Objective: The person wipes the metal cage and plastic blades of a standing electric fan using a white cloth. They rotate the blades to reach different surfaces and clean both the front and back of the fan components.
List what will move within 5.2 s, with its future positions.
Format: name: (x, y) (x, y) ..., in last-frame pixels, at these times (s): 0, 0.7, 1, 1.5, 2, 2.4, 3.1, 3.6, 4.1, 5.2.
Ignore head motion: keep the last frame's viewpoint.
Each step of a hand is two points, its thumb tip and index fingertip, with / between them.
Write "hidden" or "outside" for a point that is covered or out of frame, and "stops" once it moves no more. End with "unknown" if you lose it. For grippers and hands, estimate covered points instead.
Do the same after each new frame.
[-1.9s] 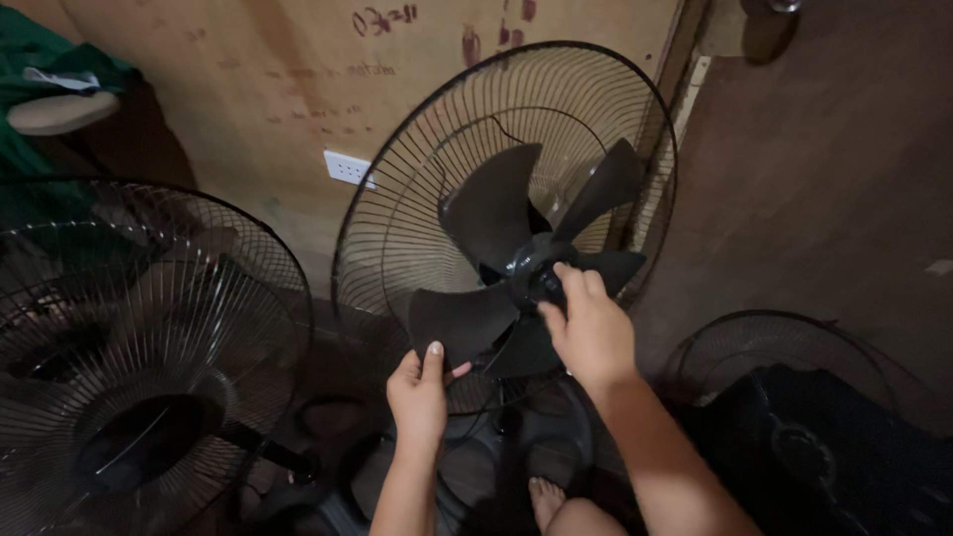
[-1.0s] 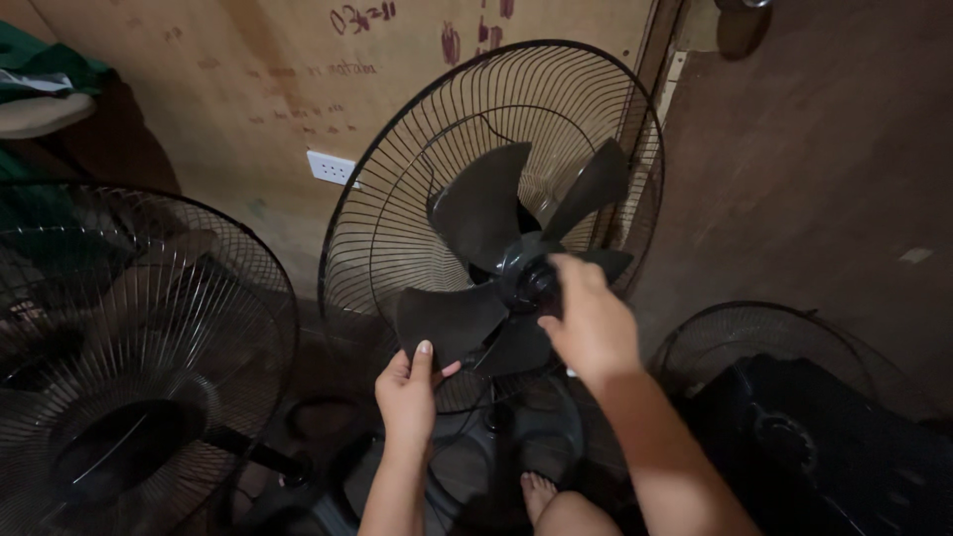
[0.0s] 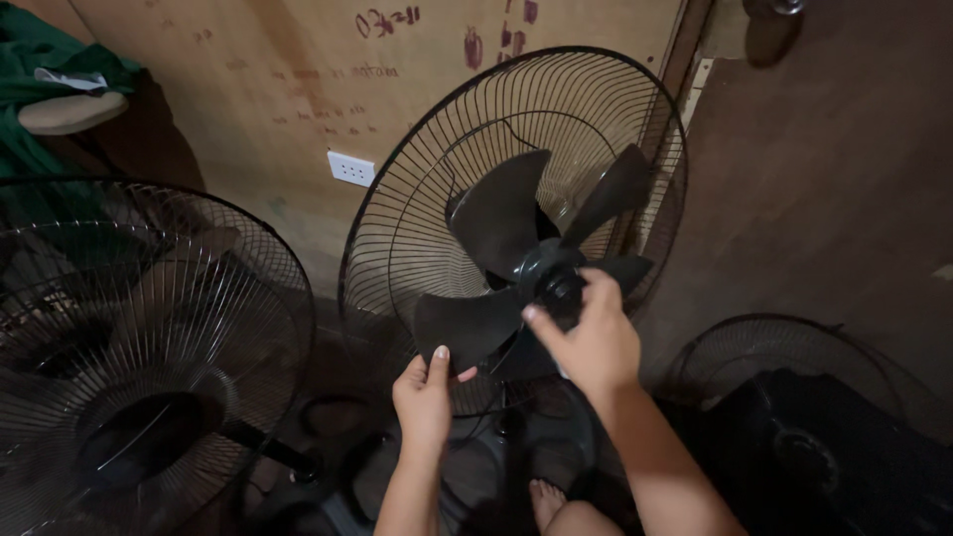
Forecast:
black plastic fan blade assembly: (548, 278) (551, 281) (546, 280) (551, 288) (548, 279) (546, 276) (557, 309) (558, 305) (527, 297) (567, 304)
white cloth: (563, 371) (561, 375) (671, 414) (714, 450) (585, 350) (571, 341) (583, 372) (572, 360) (570, 349) (576, 372)
black standing fan with rear wire cage: (515, 241) (515, 241) (515, 241) (515, 241) (515, 241) (515, 241) (515, 241) (515, 241) (507, 268) (544, 260)
left hand: (441, 346)/(457, 343) (443, 351)/(459, 344) (443, 355)/(457, 353) (440, 349)/(395, 319) (526, 319)/(482, 283) (534, 311)/(509, 321) (502, 341)/(502, 323) (488, 221)/(476, 152) (396, 233)/(420, 124) (429, 170)/(491, 93)
right hand: (543, 310)/(588, 281) (567, 289)/(571, 298) (692, 356)/(723, 367) (707, 386)/(722, 371) (590, 287)/(579, 284) (576, 284)/(576, 276) (550, 310)/(608, 273) (544, 284)/(628, 249) (550, 261)/(604, 260) (540, 318)/(603, 259)

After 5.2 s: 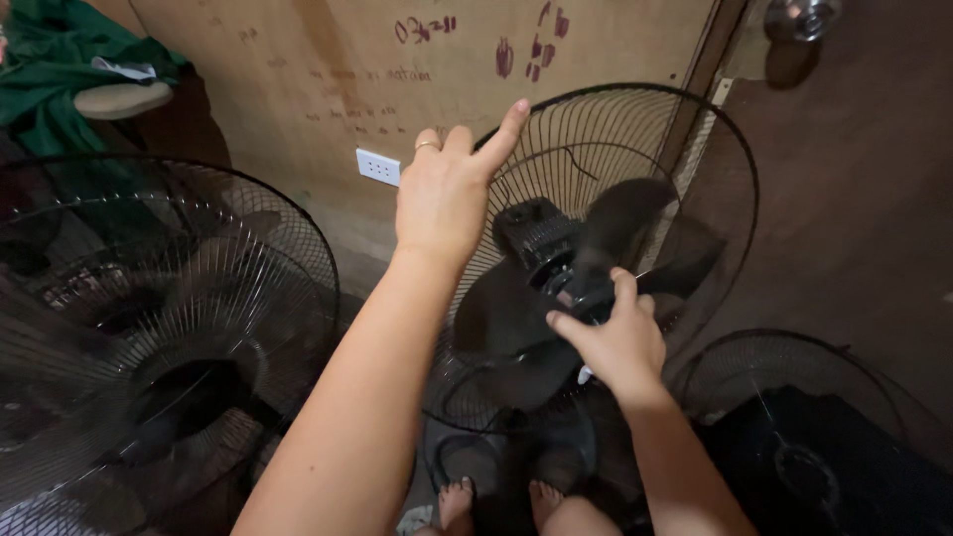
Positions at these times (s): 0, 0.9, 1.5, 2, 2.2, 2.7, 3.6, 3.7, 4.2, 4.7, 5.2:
black plastic fan blade assembly: (581, 307) (569, 312) (571, 307) (574, 317) (567, 306) (559, 307) (557, 328) (555, 327) (545, 311) (538, 308) (531, 296)
white cloth: (585, 374) (587, 358) (585, 351) (591, 388) (594, 381) (594, 374) (641, 404) (640, 369) (675, 338) (641, 299) (601, 283)
left hand: (459, 171)/(524, 103) (477, 189)/(477, 140) (438, 273)/(471, 213) (511, 324)/(489, 269) (557, 348)/(519, 268) (553, 334)/(513, 312) (574, 353)/(509, 316) (577, 351)/(508, 318) (555, 327)/(498, 309) (548, 324)/(499, 330) (546, 306)/(493, 308)
right hand: (553, 319)/(618, 267) (571, 290)/(638, 280) (581, 289)/(626, 279) (569, 339)/(595, 306) (571, 338)/(579, 310) (567, 332)/(587, 292) (594, 328)/(605, 310) (602, 285)/(615, 282) (718, 284)/(724, 285) (598, 235)/(602, 232) (579, 239)/(588, 234)

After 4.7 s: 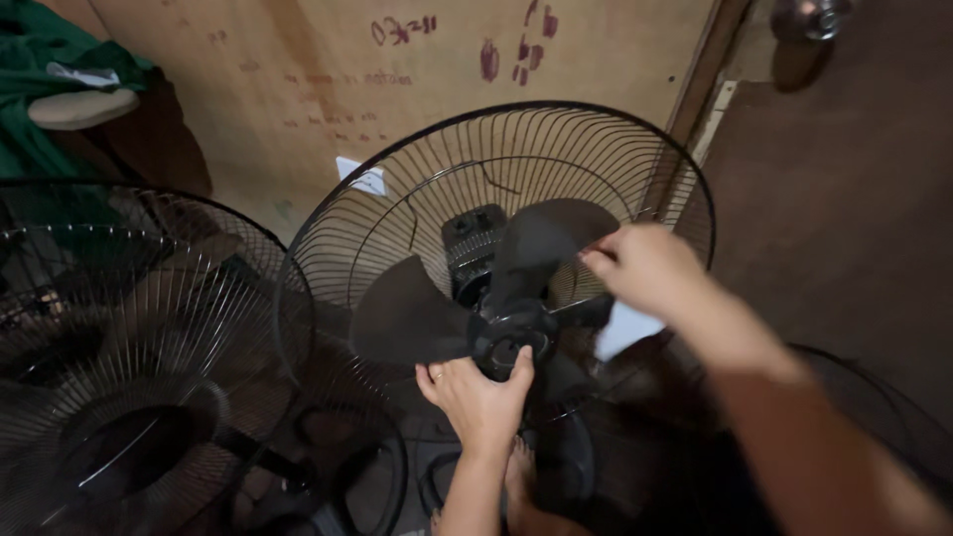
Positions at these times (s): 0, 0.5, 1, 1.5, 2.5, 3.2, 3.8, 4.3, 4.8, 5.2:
black plastic fan blade assembly: (514, 338) (508, 325) (513, 344) (512, 362) (540, 411) (543, 510) outside outside outside outside
white cloth: (627, 328) (587, 303) (609, 338) (644, 332) hidden outside outside outside outside (584, 432)
left hand: (528, 352)/(475, 359) (524, 334)/(467, 337) (529, 367)/(469, 338) (519, 385)/(465, 344) (543, 436)/(485, 423) outside/(471, 529) outside outside outside outside
right hand: (577, 258)/(583, 252) (562, 256)/(572, 249) (563, 315)/(563, 308) (536, 396)/(571, 349) (582, 445)/(607, 382) outside outside outside outside/(590, 516) outside/(615, 425)

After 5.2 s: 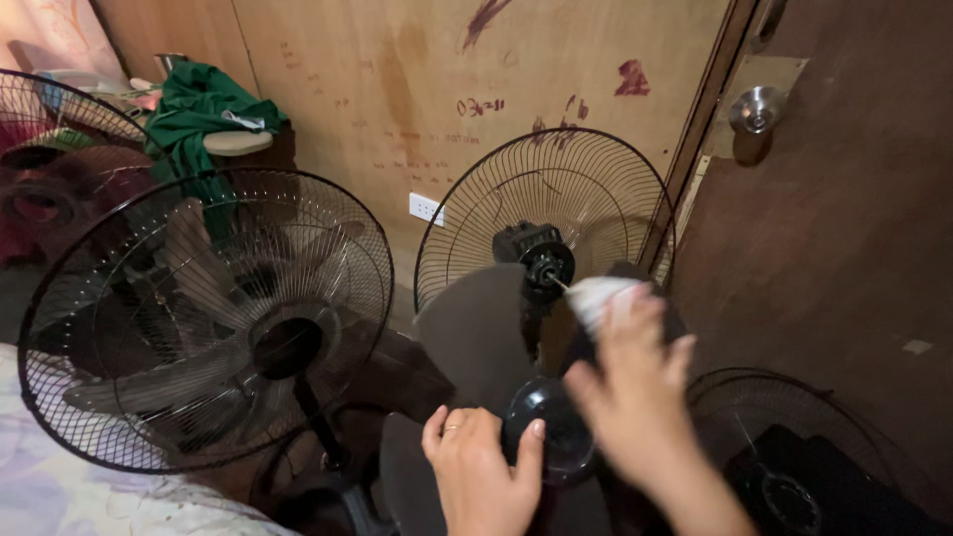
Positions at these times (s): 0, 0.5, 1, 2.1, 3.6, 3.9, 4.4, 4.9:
white cloth: (602, 299) (602, 340) (571, 326) (559, 383) (507, 372) (468, 322) (484, 303) (521, 383)
left hand: (536, 423)/(503, 436) (541, 421)/(507, 436) (547, 426)/(513, 435) (540, 426)/(509, 437) (537, 438)/(527, 415) (532, 429)/(520, 413) (528, 429)/(500, 405) (523, 426)/(504, 409)
right hand: (569, 376)/(618, 303) (559, 395)/(623, 342) (552, 394)/(602, 317) (556, 435)/(562, 386) (462, 463)/(497, 360) (464, 423)/(470, 333) (482, 382)/(491, 306) (528, 428)/(521, 393)

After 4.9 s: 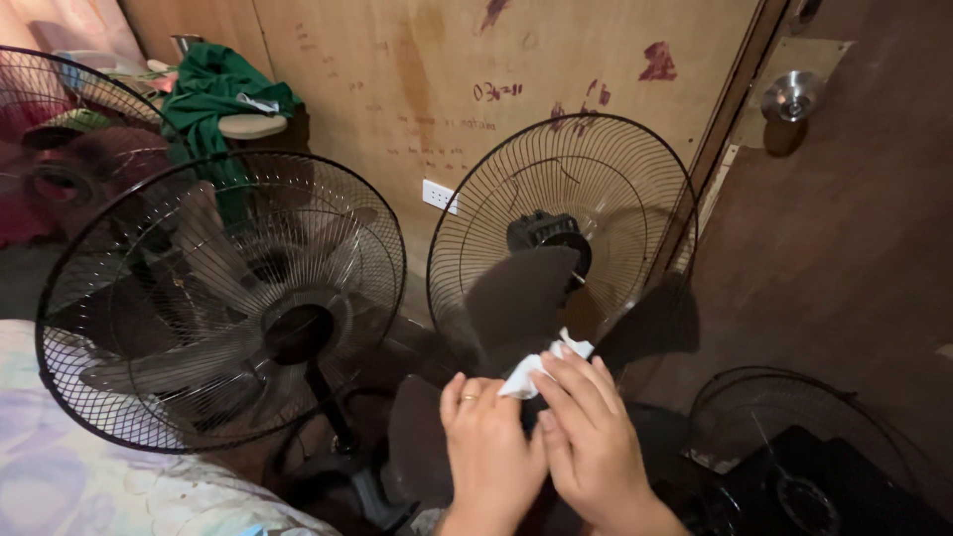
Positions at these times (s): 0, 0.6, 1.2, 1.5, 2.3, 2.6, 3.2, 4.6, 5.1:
black plastic fan blade assembly: (551, 405) (551, 403) (578, 395) (571, 394) (578, 368) (574, 382) (572, 411) (595, 426) (591, 430)
white cloth: (539, 369) (550, 379) (616, 364) (604, 360) (633, 350) (622, 364) (594, 358) (597, 258) (620, 254)
left hand: (540, 413)/(521, 395) (547, 407)/(506, 392) (484, 395)/(408, 358) (479, 390)/(471, 386) (546, 450)/(514, 393) (520, 411)/(523, 434) (517, 408)/(512, 408) (543, 432)/(529, 400) (543, 431)/(532, 394)
right hand: (546, 416)/(538, 379) (565, 407)/(562, 365) (585, 397)/(606, 352) (584, 382)/(595, 348) (612, 354)/(630, 338) (604, 373)/(619, 349) (598, 364)/(599, 356) (547, 311)/(608, 230) (582, 292)/(634, 242)

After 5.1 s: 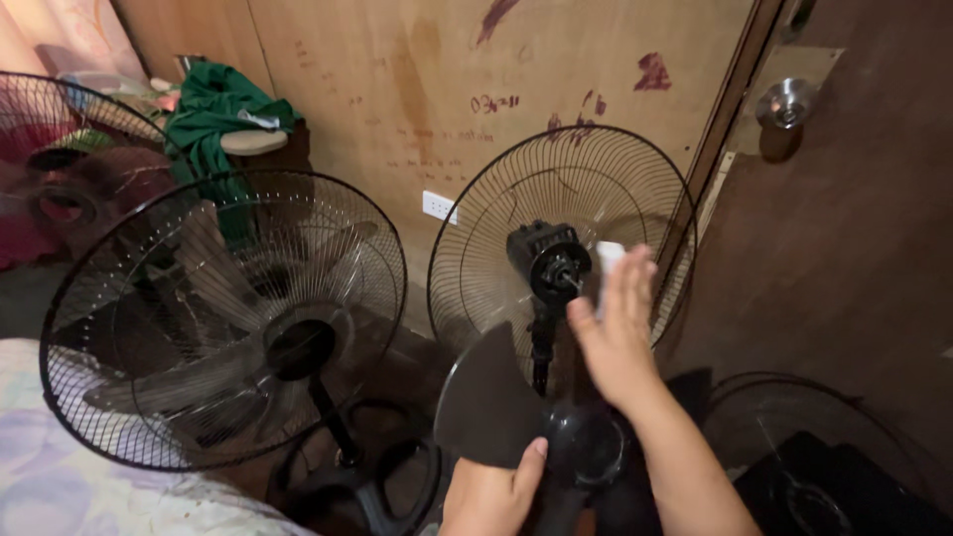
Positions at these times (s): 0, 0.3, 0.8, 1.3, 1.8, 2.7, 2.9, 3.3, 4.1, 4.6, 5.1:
black plastic fan blade assembly: (587, 444) (581, 436) (574, 436) (563, 429) (552, 442) (588, 443) (565, 446) (555, 464) (556, 439) (549, 439) (553, 447)
white cloth: (610, 265) (610, 321) (579, 353) (545, 395) (558, 424) (499, 323) (501, 388) (554, 356) (619, 323) (657, 298) (578, 290)
left hand: (538, 446)/(527, 408) (537, 436)/(518, 388) (543, 432)/(522, 375) (522, 427)/(511, 407) (518, 426)/(510, 451) (541, 454)/(540, 428) (515, 448)/(508, 411) (524, 447)/(515, 390) (425, 415)/(435, 392) (418, 414)/(430, 392) (431, 409)/(440, 384)
right hand: (574, 304)/(624, 253) (581, 332)/(631, 308) (538, 414)/(591, 341) (535, 456)/(540, 396) (567, 458)/(551, 424) (475, 429)/(503, 342) (483, 493)/(498, 408) (543, 364)/(558, 332) (610, 336)/(613, 330) (648, 330)/(660, 284) (502, 385)/(558, 284)

